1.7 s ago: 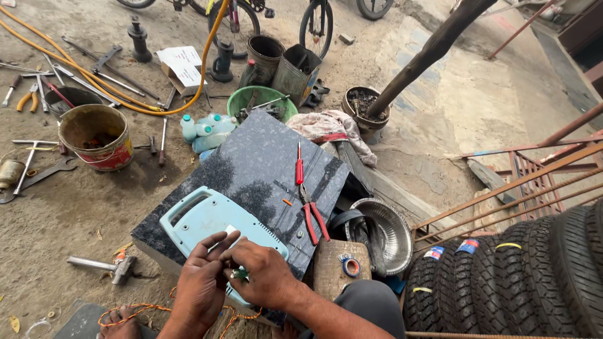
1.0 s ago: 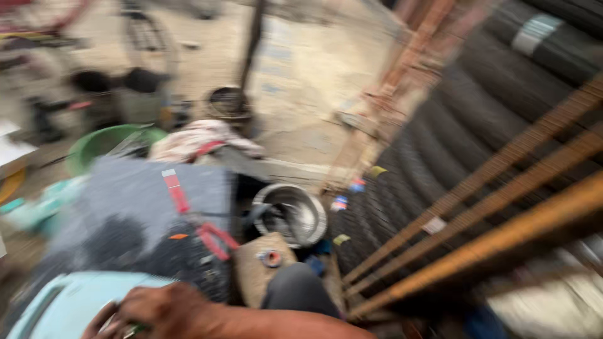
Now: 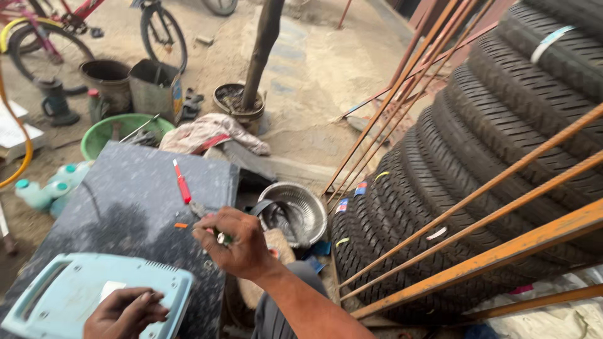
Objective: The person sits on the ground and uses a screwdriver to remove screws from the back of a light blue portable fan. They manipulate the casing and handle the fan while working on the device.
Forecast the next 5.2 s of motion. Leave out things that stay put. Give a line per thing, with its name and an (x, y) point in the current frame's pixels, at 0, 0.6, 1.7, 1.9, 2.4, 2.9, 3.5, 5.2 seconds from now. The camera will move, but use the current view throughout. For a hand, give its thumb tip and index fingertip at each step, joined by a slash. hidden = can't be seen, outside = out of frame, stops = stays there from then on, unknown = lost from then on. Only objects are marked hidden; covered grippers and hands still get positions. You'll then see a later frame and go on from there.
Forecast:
green-handled screwdriver: (222, 238) (194, 243) (187, 253) (187, 253) (183, 262) (182, 267) (176, 269) (192, 272)
left hand: (143, 295)/(149, 293) (174, 291)/(174, 287) (177, 288)/(180, 284) (175, 289)/(180, 285) (169, 295)/(173, 291) (172, 299)/(174, 297) (155, 309)/(163, 304) (162, 289)/(168, 293)
right hand: (204, 230)/(205, 225) (190, 240)/(183, 238) (175, 260)/(180, 242) (176, 261)/(181, 242) (173, 273)/(178, 263) (174, 277)/(178, 272) (161, 289)/(161, 286) (169, 302)/(170, 301)

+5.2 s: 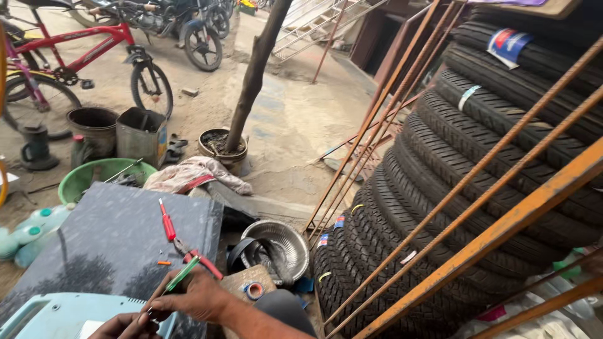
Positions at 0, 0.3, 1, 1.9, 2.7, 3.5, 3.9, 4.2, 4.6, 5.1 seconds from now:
light blue portable fan: (85, 320) (85, 320) (85, 320) (85, 320) (85, 320) (85, 320) (94, 338) (103, 328) (104, 319) (114, 296)
green-handled screwdriver: (179, 279) (181, 273) (174, 287) (175, 292) (183, 294) (233, 255) (185, 244) (188, 235) hidden hidden
small metal screw: hidden hidden (148, 312) (145, 313) hidden hidden (142, 259) (149, 251) hidden hidden
left hand: (144, 309)/(149, 314) (149, 300)/(154, 305) (139, 316)/(149, 317) (138, 316)/(148, 316) (146, 312)/(154, 314) outside outside (65, 338)/outside (81, 330)/outside (102, 317)/(68, 316)
right hand: (156, 306)/(157, 307) (161, 298)/(161, 299) (153, 307)/(155, 303) (149, 313)/(152, 308) (156, 317)/(159, 313) (192, 261)/(201, 258) (150, 255)/(157, 251) (156, 246)/(163, 241) unknown

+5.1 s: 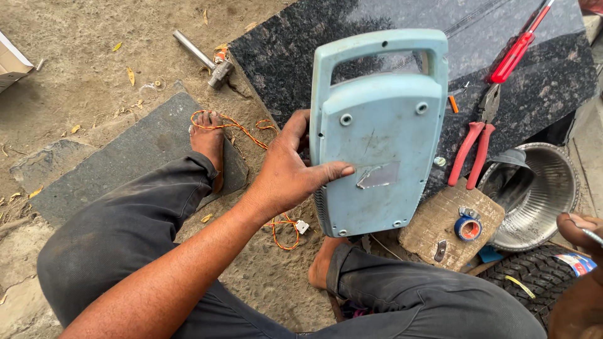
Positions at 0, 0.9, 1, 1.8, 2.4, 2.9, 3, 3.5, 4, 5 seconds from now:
light blue portable fan: (375, 137) (347, 152) (344, 158) (335, 155) (324, 189) (315, 230) (313, 244) (305, 255) (297, 254) (297, 239)
green-handled screwdriver: hidden hidden hidden (564, 241) (518, 222) outside (449, 322) (388, 229) (384, 224) (366, 211)
small metal screw: hidden hidden hidden hidden hidden hidden (352, 258) (318, 195) (315, 196) hidden
left hand: (350, 171)/(330, 120) (326, 162)/(305, 124) (322, 160)/(302, 124) (313, 163)/(294, 139) (251, 138)/(245, 127) (277, 155)/(267, 165) (283, 179)/(274, 179) (286, 196)/(273, 186) (285, 198)/(272, 185) (261, 179)/(253, 184)

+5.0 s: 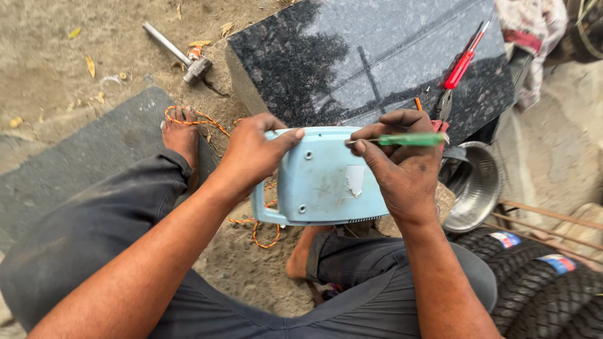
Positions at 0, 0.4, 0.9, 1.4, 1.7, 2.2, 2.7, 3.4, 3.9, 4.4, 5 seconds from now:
light blue portable fan: (337, 176) (342, 158) (348, 151) (344, 150) (345, 152) (345, 167) (343, 188) (343, 189) (339, 186) (335, 183) (329, 188)
green-handled screwdriver: (400, 140) (395, 119) (369, 123) (356, 125) (351, 121) (359, 140) (355, 156) (357, 156) (351, 153) (350, 151) (338, 159)
left hand: (302, 133)/(289, 141) (304, 122)/(293, 128) (309, 125)/(298, 127) (306, 127)/(295, 128) (308, 126)/(298, 129) (309, 135)/(298, 138) (308, 148)/(295, 150) (311, 147)/(297, 152) (310, 144)/(296, 146) (307, 138)/(294, 141) (302, 145)/(289, 148)
right hand: (362, 141)/(383, 121) (380, 121)/(412, 102) (355, 131)/(383, 116) (342, 132)/(364, 120) (344, 134)/(357, 119) (344, 137)/(359, 130) (347, 161)/(360, 149) (354, 165)/(360, 151) (348, 155)/(353, 142) (340, 151)/(348, 133) (335, 165)/(338, 152)

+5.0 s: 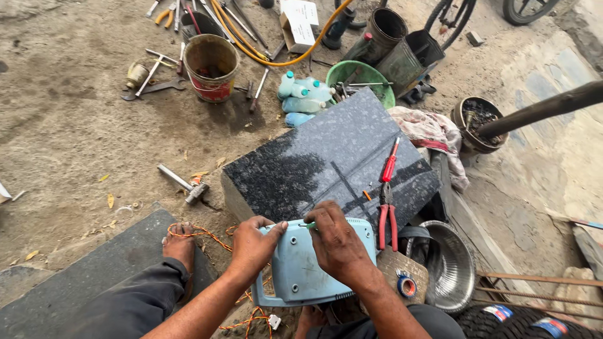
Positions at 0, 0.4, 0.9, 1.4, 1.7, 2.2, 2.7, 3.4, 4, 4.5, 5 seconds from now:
light blue portable fan: (313, 262) (313, 267) (306, 278) (304, 279) (304, 280) (308, 294) (293, 299) (294, 310) (294, 309) (295, 316) (299, 299)
green-handled screwdriver: (311, 225) (310, 232) (308, 248) (305, 248) (301, 250) (322, 270) (309, 271) (314, 280) (305, 277) (304, 282) (335, 240)
left hand: (284, 225)/(275, 231) (284, 230)/(276, 235) (281, 242)/(272, 248) (278, 245)/(269, 251) (277, 246)/(268, 253) (300, 268)/(287, 267) (297, 281)/(283, 276) (299, 291)/(286, 282) (301, 290)/(289, 281) (297, 296)/(285, 287) (291, 276)/(279, 264)
right hand: (310, 231)/(310, 218) (311, 237)/(309, 225) (305, 249)/(305, 238) (304, 250)/(307, 243) (303, 254)/(297, 242) (326, 276)/(323, 267) (317, 277)/(312, 267) (313, 286)/(325, 279) (310, 282)/(318, 278) (314, 284)/(317, 280) (313, 258)/(323, 250)

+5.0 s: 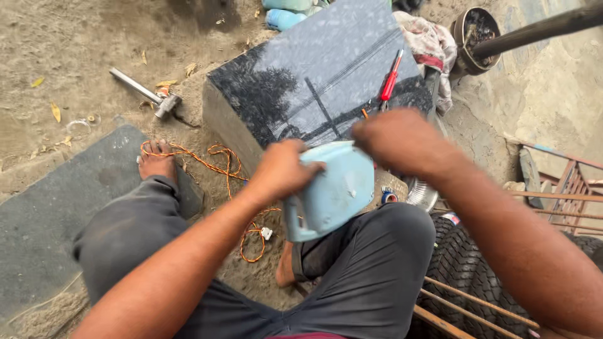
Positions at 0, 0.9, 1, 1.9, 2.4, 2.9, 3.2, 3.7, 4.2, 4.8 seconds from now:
light blue portable fan: (330, 188) (328, 158) (329, 159) (332, 176) (337, 175) (342, 168) (339, 166) (336, 170) (326, 168) (331, 165)
green-handled screwdriver: (364, 130) (391, 83) (392, 80) (474, 135) (453, 116) (396, 139) (379, 141) (369, 142) (392, 144) (377, 138)
small metal screw: hidden hidden hidden (446, 125) (433, 107) (385, 133) (367, 137) hidden hidden hidden
left hand: (322, 166)/(304, 154) (308, 133)/(279, 136) (309, 133)/(279, 136) (325, 166)/(284, 155) (344, 169)/(315, 150) (358, 164)/(331, 141) (354, 158)/(323, 142) (352, 162)/(318, 144) (339, 160)/(307, 153) (342, 160)/(311, 150)
right hand: (356, 142)/(367, 134) (385, 86)/(390, 82) (385, 86)/(390, 83) (448, 125)/(451, 124) (430, 114)/(432, 111) (381, 141)/(382, 133) (364, 145)/(364, 138) (356, 148)/(358, 142) (382, 145)/(389, 136) (370, 143)/(377, 130)

